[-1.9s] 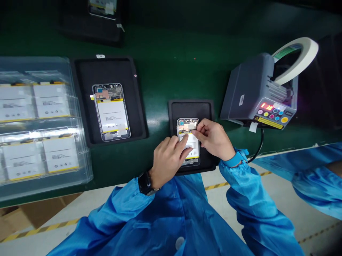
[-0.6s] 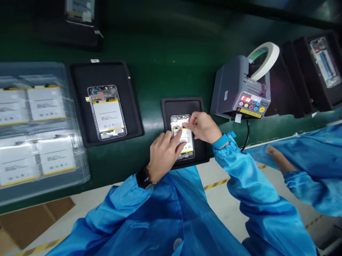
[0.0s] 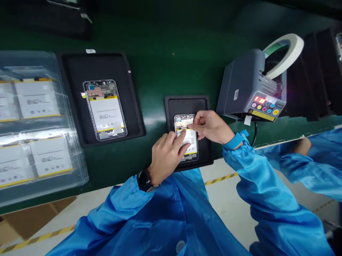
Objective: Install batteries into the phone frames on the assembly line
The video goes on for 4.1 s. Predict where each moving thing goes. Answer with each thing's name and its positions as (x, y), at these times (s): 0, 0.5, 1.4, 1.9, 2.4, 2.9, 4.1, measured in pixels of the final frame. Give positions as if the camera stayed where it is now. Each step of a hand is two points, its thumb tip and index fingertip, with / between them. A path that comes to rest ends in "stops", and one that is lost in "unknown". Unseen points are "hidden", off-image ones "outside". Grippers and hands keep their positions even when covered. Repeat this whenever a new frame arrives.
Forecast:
small piece of white tape: (247, 120) (247, 120) (248, 121) (248, 121) (195, 153) (192, 153) (189, 153)
right hand: (182, 128)/(196, 126) (182, 126)/(197, 126) (255, 117)/(250, 127) (253, 124)/(253, 128) (198, 155)/(198, 157) (194, 155)/(195, 158) (192, 150)/(198, 157)

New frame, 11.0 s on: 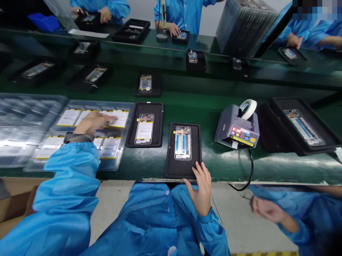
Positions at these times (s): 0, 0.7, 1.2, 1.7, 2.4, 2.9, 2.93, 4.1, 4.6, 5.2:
open phone frame: (183, 143) (183, 143) (183, 143) (183, 143) (182, 151) stops
black tray: (183, 151) (184, 151) (184, 150) (184, 150) (185, 160) stops
white battery with yellow edges: (114, 118) (165, 139) (183, 144) (182, 145) (182, 154) stops
left hand: (122, 112)/(111, 121) (166, 140)/(156, 141) (184, 146)/(175, 148) (181, 148)/(176, 144) (178, 170)/(180, 154) (181, 154)/(179, 153) (181, 153)/(180, 152) (181, 150)/(181, 143) (181, 150)/(181, 142) (182, 141)/(181, 129)
right hand: (188, 178)/(192, 169) (188, 154)/(190, 142) (192, 155)/(190, 144) (192, 155)/(191, 143) (200, 166)/(202, 157) (187, 143)/(198, 127) stops

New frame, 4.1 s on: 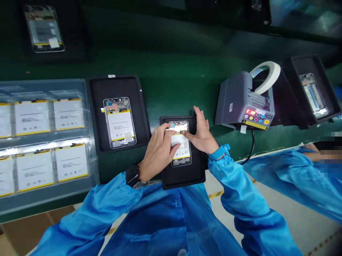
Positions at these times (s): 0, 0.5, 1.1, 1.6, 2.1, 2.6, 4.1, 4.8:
left hand: (178, 143)/(176, 135) (177, 143)/(176, 134) (177, 131)/(173, 116) (179, 131)/(174, 115) (180, 131)/(176, 116) (180, 131)/(176, 116) (181, 131)/(175, 116) (176, 153)/(174, 137)
right hand: (183, 132)/(193, 106) (183, 132)/(194, 106) (181, 132)/(194, 106) (183, 131)/(189, 110) (183, 131)/(185, 116) (182, 130)/(185, 117) (183, 130)/(186, 118) (190, 144)/(192, 135)

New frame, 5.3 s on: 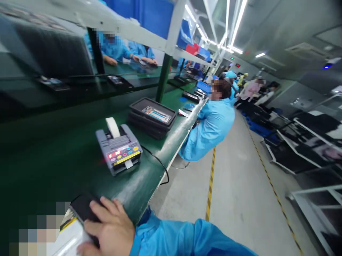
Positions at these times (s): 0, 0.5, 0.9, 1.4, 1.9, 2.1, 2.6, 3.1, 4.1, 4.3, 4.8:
open phone frame: (69, 238) (65, 255) outside outside outside outside outside outside outside outside outside
white battery with yellow edges: (69, 241) outside outside outside outside outside outside outside outside outside outside
right hand: (80, 255)/(79, 231) (77, 245)/(86, 212) outside outside outside outside outside outside outside outside outside

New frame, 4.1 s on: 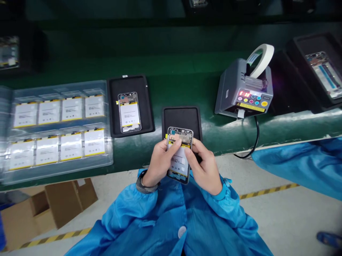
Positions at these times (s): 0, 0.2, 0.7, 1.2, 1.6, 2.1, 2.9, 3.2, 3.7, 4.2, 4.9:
open phone frame: (179, 155) (176, 157) (176, 158) (179, 137) (181, 135) stops
white battery with yellow edges: (178, 159) (175, 161) (175, 161) (179, 139) stops
small piece of white tape: (241, 113) (241, 113) (241, 113) (241, 113) (240, 114) (241, 113) (243, 121) (192, 150) (185, 150) stops
left hand: (182, 140)/(184, 143) (180, 140)/(182, 145) (179, 139)/(178, 145) (185, 129)/(181, 131) (175, 131)/(172, 122) (181, 134)/(183, 114) stops
right hand: (186, 151)/(182, 139) (179, 160)/(183, 136) (177, 160)/(178, 138) (250, 113)/(243, 120) (243, 111)/(243, 121) (244, 111)/(242, 119) (245, 116)/(243, 126) (194, 150)/(194, 154) (187, 148)/(187, 152) (186, 147)/(187, 153) (187, 148)/(191, 147)

